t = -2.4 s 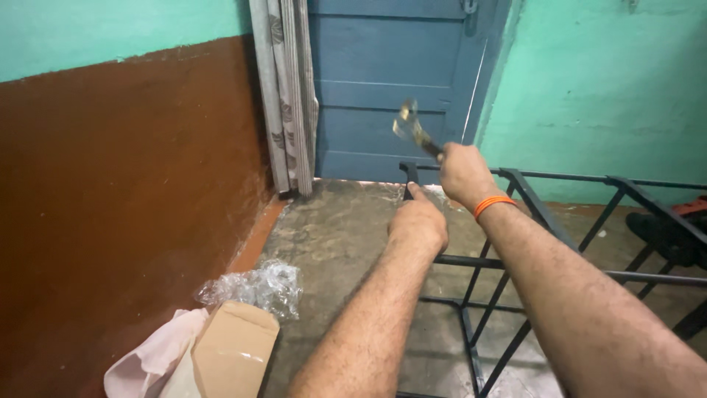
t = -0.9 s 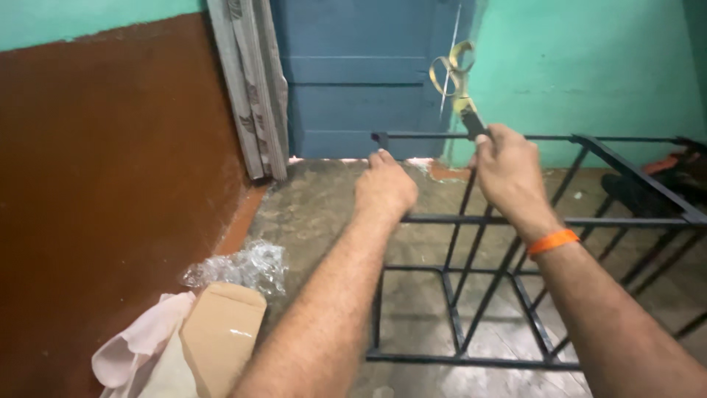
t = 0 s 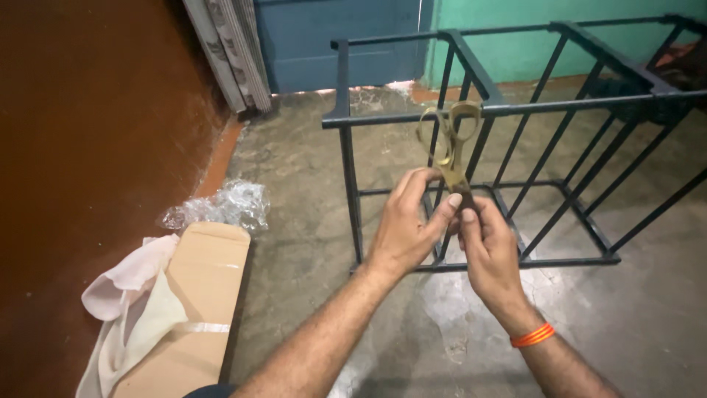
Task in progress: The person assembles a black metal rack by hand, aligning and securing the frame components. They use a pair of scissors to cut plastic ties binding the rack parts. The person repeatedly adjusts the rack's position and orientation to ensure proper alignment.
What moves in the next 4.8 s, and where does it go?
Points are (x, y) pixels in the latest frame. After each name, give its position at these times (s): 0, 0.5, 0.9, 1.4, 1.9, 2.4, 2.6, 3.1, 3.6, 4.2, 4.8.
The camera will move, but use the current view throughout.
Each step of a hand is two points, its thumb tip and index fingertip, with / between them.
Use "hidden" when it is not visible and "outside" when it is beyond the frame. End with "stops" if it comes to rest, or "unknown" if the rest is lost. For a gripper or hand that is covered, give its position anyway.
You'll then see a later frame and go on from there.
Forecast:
black metal rack: (497, 149) (497, 149) (497, 149) (497, 149) (497, 149) (497, 149) (497, 149) (515, 144) (517, 148) (532, 139) (581, 78)
brass-handled scissors: (453, 175) (423, 263) (424, 295) (424, 313) (440, 326) stops
left hand: (453, 199)/(436, 172) (415, 241)/(417, 240) (411, 285)/(413, 280) (405, 298)/(398, 299) (428, 274)/(414, 256) (485, 231)/(470, 206) (505, 215)/(499, 203) (531, 145)/(545, 133) (587, 122)/(572, 106) (586, 101)/(546, 98) (478, 34)/(453, 50)
right hand: (465, 210)/(455, 205) (445, 274)/(446, 266) (448, 311)/(453, 305) (452, 331)/(449, 322) (452, 303)/(453, 281) (453, 268)/(463, 238) (451, 255)/(453, 243) (461, 207)/(459, 196) (436, 231)/(442, 217) (447, 221)/(441, 223) (499, 196)/(499, 191)

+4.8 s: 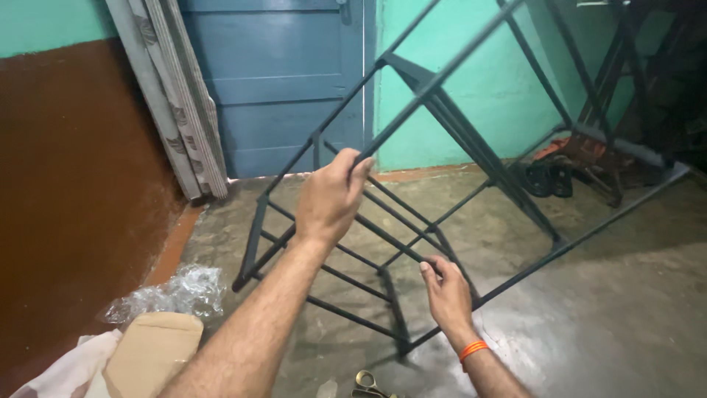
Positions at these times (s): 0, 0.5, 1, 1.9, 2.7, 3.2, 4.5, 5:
black metal rack: (442, 182) (441, 181) (431, 195) (382, 217) (390, 207) stops
left hand: (371, 158)/(360, 165) (317, 190)/(306, 215) (296, 227)/(290, 252) (261, 203)/(261, 188) (260, 185)/(284, 210) (215, 189)/(283, 200) (298, 196)/(299, 178) (310, 181)/(319, 181)
right hand: (424, 263)/(427, 259) (423, 268)/(427, 259) (415, 288)/(421, 283) (520, 185)/(557, 171) (581, 175)/(526, 207) (593, 169)/(525, 207) (491, 166)/(487, 156) (473, 176)/(465, 173)

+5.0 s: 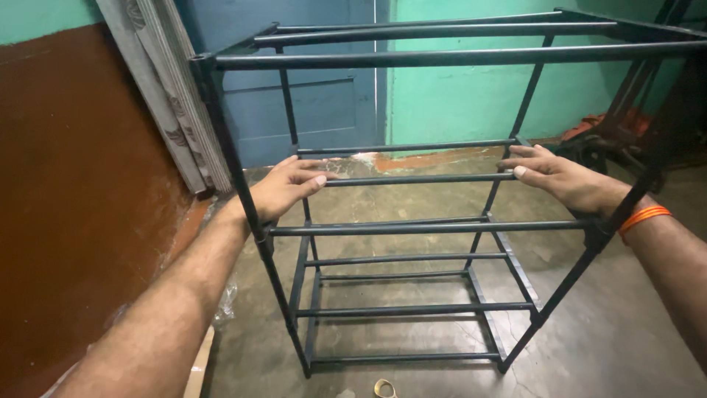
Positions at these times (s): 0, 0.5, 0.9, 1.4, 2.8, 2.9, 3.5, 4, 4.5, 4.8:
black metal rack: (414, 216) (411, 220) (415, 222) (415, 222) (392, 217) (393, 221) (386, 232) stops
left hand: (323, 183)/(334, 181) (321, 172)/(333, 180) (261, 137)/(279, 130) (380, 190)/(364, 160) (286, 181)/(278, 185) (272, 179)/(260, 185) (271, 184)/(252, 184) (273, 183)/(251, 183) (271, 181)/(248, 168) (270, 180)/(249, 164)
right hand: (513, 172)/(501, 167) (648, 174)/(626, 188) (457, 205)/(457, 158) (469, 204)/(475, 169) (503, 151)/(523, 160) (496, 154)/(515, 162) (490, 161)/(506, 167) (490, 160)/(507, 166) (486, 160)/(497, 155) (487, 162)/(497, 153)

